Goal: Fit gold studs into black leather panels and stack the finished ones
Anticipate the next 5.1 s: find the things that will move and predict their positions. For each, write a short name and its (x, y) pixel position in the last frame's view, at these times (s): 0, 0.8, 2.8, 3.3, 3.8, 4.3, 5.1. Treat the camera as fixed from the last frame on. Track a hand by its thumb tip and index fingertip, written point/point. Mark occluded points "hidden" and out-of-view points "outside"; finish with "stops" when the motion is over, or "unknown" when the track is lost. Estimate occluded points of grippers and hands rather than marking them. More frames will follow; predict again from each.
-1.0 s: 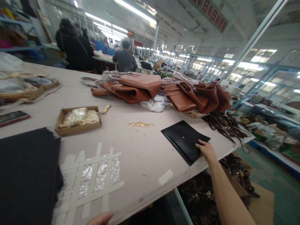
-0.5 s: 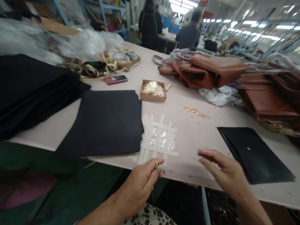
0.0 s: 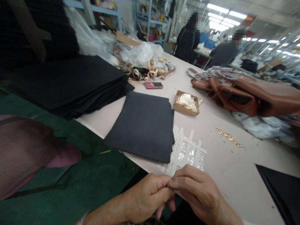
black leather panel: (143, 126) (144, 153) (209, 155) (200, 166) (202, 167) (207, 167) (205, 162)
handful of gold studs: (160, 183) (115, 177) (196, 188) hidden hidden hidden hidden
small gold washer: hidden hidden hidden hidden (242, 144) (237, 150) (208, 174)
left hand: (177, 190)/(175, 207) (135, 163)/(133, 169) (187, 179)/(217, 160) (188, 188)/(205, 178) (191, 191)/(206, 180) (202, 196)/(209, 181) (208, 202)/(210, 184)
right hand: (179, 189)/(169, 189) (156, 148)/(153, 152) unknown

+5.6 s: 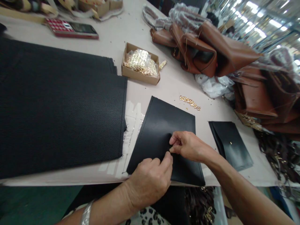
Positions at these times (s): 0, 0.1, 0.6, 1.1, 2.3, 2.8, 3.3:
black leather panel: (168, 139) (166, 137) (175, 138) (157, 153) (190, 176) (185, 177) (177, 174)
handful of gold studs: hidden hidden (162, 177) (106, 152) (206, 193) (192, 182) (187, 177)
small gold washer: (170, 151) (168, 149) (165, 143) hidden hidden hidden hidden
left hand: (169, 175)/(172, 159) (168, 174)/(172, 159) (171, 172)/(179, 166) (135, 145)/(140, 141) (201, 197)/(214, 173) (197, 186)/(191, 178) (192, 180)/(185, 175)
right hand: (173, 149)/(171, 146) (173, 149)/(171, 146) (224, 133)/(219, 129) (197, 147)/(192, 138) (222, 192)/(205, 176) (213, 191)/(197, 178) (199, 184)/(187, 175)

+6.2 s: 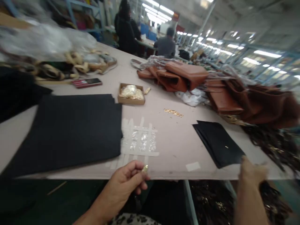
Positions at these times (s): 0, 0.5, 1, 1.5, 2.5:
handful of gold studs: (145, 169) (127, 172) (111, 169) (91, 180) (36, 210)
left hand: (146, 173)/(144, 174) (126, 176)/(132, 170) (106, 176)/(112, 176) (88, 172)/(96, 169) (58, 190)/(66, 186)
right hand: (232, 149)/(254, 151) (134, 175)/(126, 168) (111, 171)/(111, 168) (98, 166)/(98, 163) (86, 133)/(85, 135)

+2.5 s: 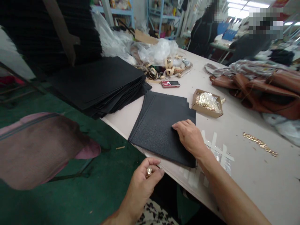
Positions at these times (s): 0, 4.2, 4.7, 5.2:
black leather panel: (164, 128) hidden hidden (237, 170)
right hand: (177, 127)/(173, 128) (268, 155)/(261, 152) (266, 154)/(262, 153) (237, 181)/(233, 182)

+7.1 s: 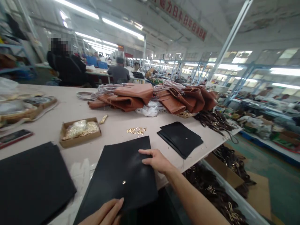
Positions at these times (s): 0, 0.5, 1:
black leather panel: (122, 177) (182, 132) (162, 144)
small gold washer: (124, 182) (178, 130) (161, 142)
right hand: (143, 160)/(140, 149) (188, 133)/(190, 133) unknown

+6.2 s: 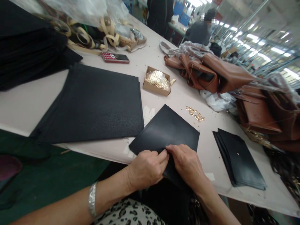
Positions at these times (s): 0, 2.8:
black leather panel: (168, 141) (238, 158)
small gold washer: (167, 149) (236, 143)
left hand: (165, 171)/(169, 156) (156, 170)/(163, 159)
right hand: (173, 152)/(167, 149) (258, 180)/(263, 184)

